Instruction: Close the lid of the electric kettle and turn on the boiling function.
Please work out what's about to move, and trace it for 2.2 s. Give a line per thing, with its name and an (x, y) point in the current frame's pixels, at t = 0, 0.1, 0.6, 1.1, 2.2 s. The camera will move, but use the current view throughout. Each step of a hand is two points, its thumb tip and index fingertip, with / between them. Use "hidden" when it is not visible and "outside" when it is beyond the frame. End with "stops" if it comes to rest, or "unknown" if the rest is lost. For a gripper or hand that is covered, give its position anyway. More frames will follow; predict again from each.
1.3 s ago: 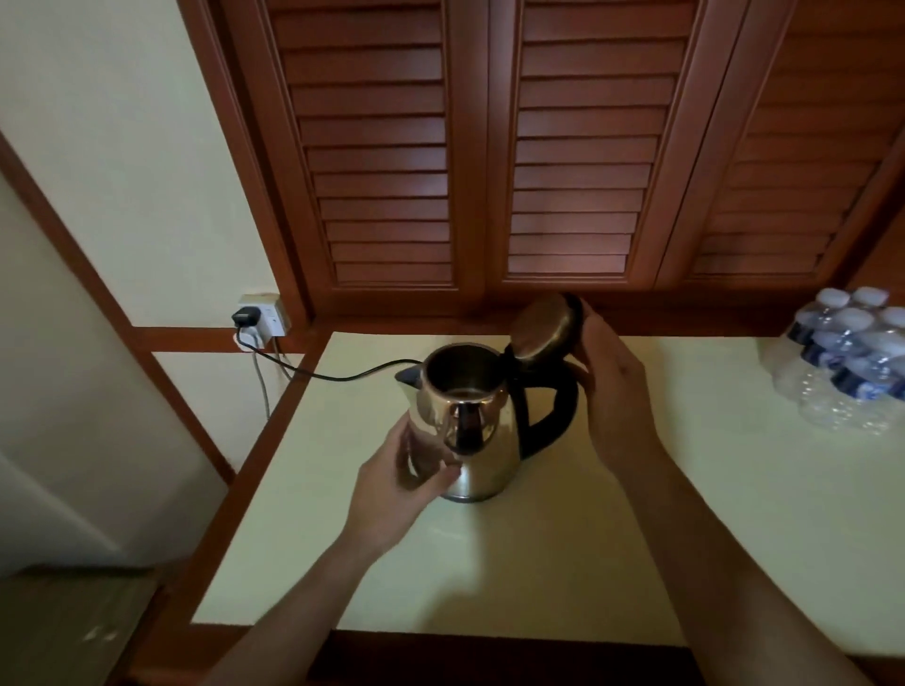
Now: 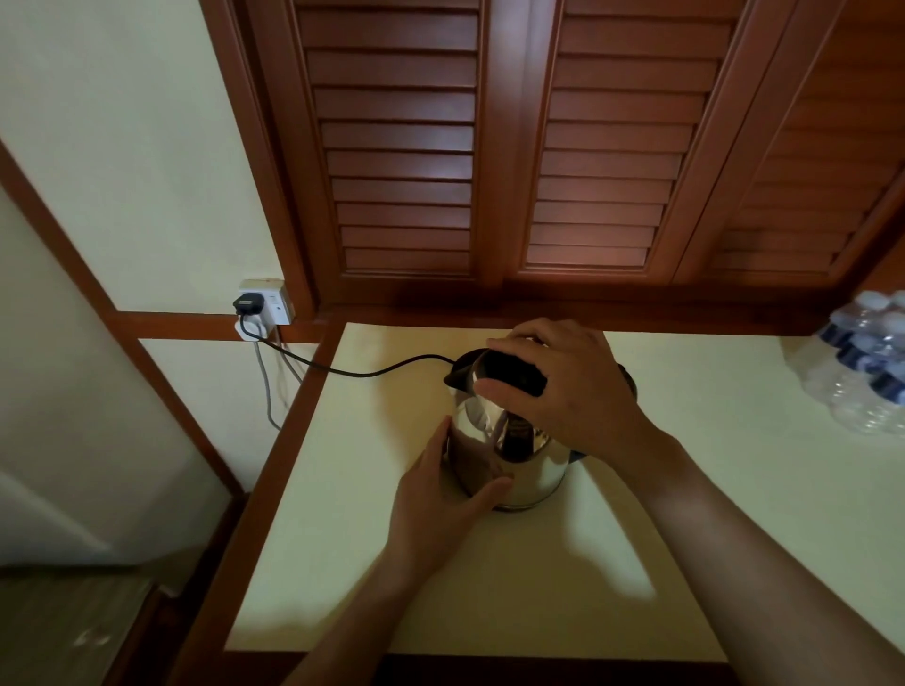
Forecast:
stainless steel electric kettle with black lid and handle: (511, 429) (513, 429) (518, 427) (519, 409) (502, 334)
left hand: (511, 485)/(448, 412) (511, 484)/(450, 412) (519, 479)/(470, 408) (514, 457)/(476, 382) (503, 363)/(473, 312)
right hand: (485, 379)/(492, 342) (498, 371)/(507, 336) (635, 345)/(593, 394) (615, 346)/(619, 374) (579, 275)/(577, 300)

